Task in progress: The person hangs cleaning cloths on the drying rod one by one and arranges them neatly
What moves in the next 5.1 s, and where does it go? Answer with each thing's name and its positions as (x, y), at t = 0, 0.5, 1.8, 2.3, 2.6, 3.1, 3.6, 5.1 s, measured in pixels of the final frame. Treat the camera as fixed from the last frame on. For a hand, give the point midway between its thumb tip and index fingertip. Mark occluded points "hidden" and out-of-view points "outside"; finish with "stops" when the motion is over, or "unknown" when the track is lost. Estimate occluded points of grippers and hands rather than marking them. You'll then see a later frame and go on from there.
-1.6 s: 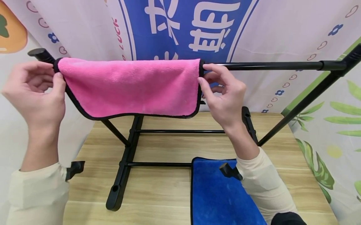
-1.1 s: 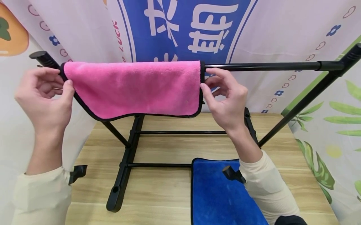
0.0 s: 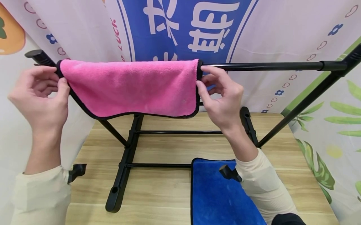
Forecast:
left hand: (55, 72) (51, 70) (49, 70) (49, 78) (53, 88) (78, 108) (98, 122) (106, 126)
right hand: (195, 76) (193, 76) (192, 77) (195, 84) (199, 88) (200, 102) (204, 113) (213, 147)

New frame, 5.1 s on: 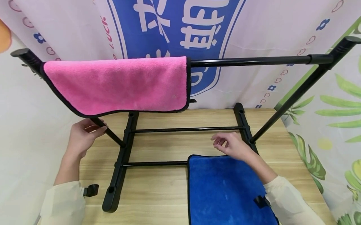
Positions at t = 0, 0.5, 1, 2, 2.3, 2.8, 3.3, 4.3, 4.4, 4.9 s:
blue cloth with black trim: (228, 193) (228, 193) (228, 193) (228, 186) (228, 186) (227, 185) (227, 180) (228, 168) (228, 168) (229, 163)
right hand: (208, 143) (218, 156) (219, 172) (216, 177) (216, 178) (218, 174) (220, 166) (222, 155) (222, 154) (225, 150)

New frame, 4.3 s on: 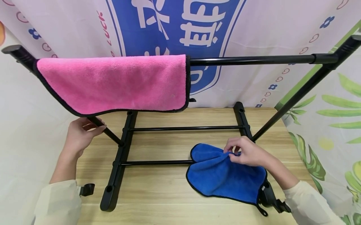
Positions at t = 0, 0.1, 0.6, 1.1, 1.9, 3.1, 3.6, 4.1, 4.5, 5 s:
blue cloth with black trim: (228, 174) (229, 174) (229, 167) (229, 161) (228, 154) (231, 139) (229, 132) (232, 129) (238, 121) (245, 112)
right hand: (222, 155) (222, 154) (224, 150) (226, 147) (230, 140) (239, 122) (240, 113) (245, 104) (256, 93) (269, 78)

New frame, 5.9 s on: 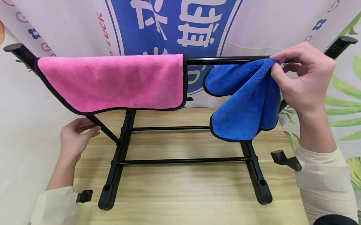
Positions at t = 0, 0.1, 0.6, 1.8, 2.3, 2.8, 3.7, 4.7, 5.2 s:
blue cloth with black trim: (245, 98) (245, 98) (247, 97) (249, 99) (246, 109) (228, 112) (230, 122) (239, 117) (256, 113)
left hand: (93, 126) (92, 127) (109, 128) (204, 101) (215, 84) (223, 77) (235, 79) (217, 101) (210, 121)
right hand: (270, 60) (270, 59) (270, 58) (280, 61) (270, 80) (244, 96) (249, 77) (271, 66) (301, 53)

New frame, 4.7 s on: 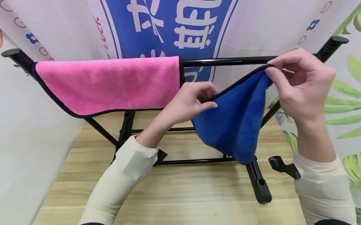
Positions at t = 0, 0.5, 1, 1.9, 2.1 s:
blue cloth with black trim: (235, 117) (252, 113) (251, 123) (240, 103) (240, 95)
left hand: (213, 102) (207, 121) (207, 111) (195, 64) (193, 57)
right hand: (265, 67) (294, 54) unknown

